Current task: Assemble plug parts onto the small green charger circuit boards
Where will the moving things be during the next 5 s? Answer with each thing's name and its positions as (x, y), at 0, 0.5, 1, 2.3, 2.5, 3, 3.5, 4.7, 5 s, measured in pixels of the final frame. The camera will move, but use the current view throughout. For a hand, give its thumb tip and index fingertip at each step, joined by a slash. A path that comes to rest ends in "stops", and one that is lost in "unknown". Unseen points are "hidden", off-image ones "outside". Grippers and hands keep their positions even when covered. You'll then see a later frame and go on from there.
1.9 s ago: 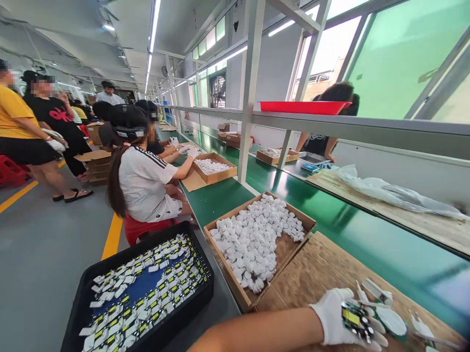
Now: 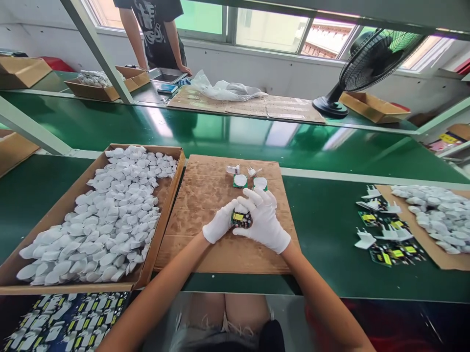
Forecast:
left hand: (238, 200)/(245, 206) (240, 198)/(251, 205) (242, 202)/(252, 208) (239, 194)/(244, 208) (240, 195)/(243, 210) (243, 199)/(248, 211) (243, 200)/(246, 213) (240, 200)/(247, 210) (246, 207)/(246, 215)
right hand: (234, 232)/(239, 200) (263, 221)/(257, 183) (265, 196)/(258, 184) (240, 225)/(241, 201) (240, 226)/(241, 199) (236, 230)/(238, 201) (238, 223)/(239, 204) (236, 221)/(243, 201) (243, 216)/(241, 206)

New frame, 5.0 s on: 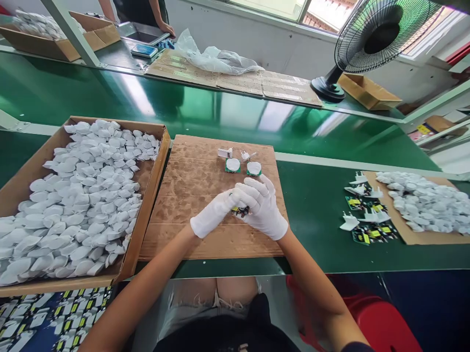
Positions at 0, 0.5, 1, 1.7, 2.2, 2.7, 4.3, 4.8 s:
green charger circuit board with white plug: (240, 209) (242, 208) (241, 208) (238, 203) (240, 203) (240, 203) (239, 196) (239, 197)
left hand: (241, 194)/(239, 202) (243, 197)/(240, 206) (248, 201)/(235, 207) (233, 184)/(246, 189) (232, 185)/(248, 189) (234, 186)/(246, 193) (233, 182)/(234, 207) (232, 182)/(231, 203)
right hand: (236, 203)/(234, 192) (233, 207)/(236, 190) (230, 208)/(236, 191) (229, 211)/(234, 184) (230, 213)/(232, 189) (230, 212)/(234, 187) (234, 202)/(241, 199) (234, 203)/(240, 198)

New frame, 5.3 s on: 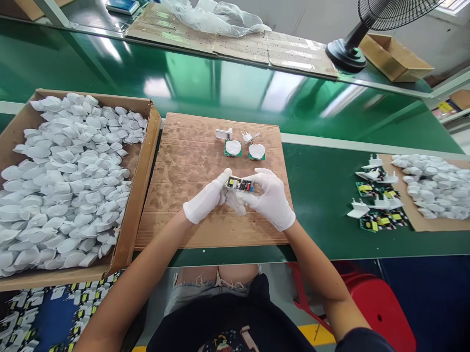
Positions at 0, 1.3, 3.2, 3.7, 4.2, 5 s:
green charger circuit board with white plug: (241, 184) (238, 193) hidden hidden (221, 97) (84, 78)
left hand: (232, 167)/(231, 193) (244, 176)/(249, 184) unknown
right hand: (234, 192)/(241, 188) (227, 201)/(234, 174) unknown

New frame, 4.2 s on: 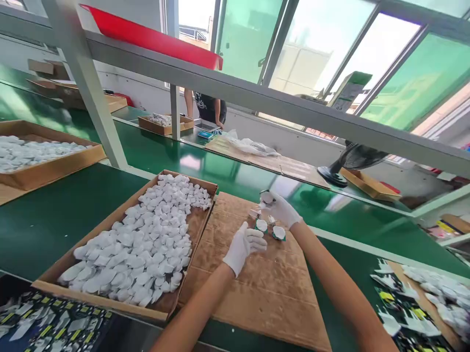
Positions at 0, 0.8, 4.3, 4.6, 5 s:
green charger circuit board with white plug: (265, 198) (207, 180) stops
green charger circuit board with white plug: (261, 226) (257, 226) hidden (248, 242) (260, 248)
right hand: (266, 190)/(261, 194) (261, 230)/(255, 217) (170, 225)/(178, 224) (242, 226)/(239, 225) (265, 253)/(265, 241)

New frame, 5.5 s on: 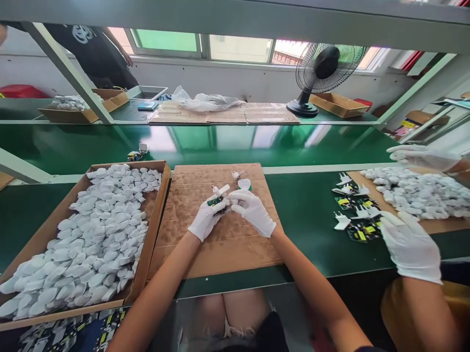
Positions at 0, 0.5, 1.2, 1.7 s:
left hand: (228, 202)/(226, 194) (230, 203)/(228, 195) (210, 192)/(226, 196) (213, 192)/(230, 196)
right hand: (233, 207)/(228, 198) (229, 206)/(227, 202) (237, 197)/(239, 192) (238, 197)/(235, 191)

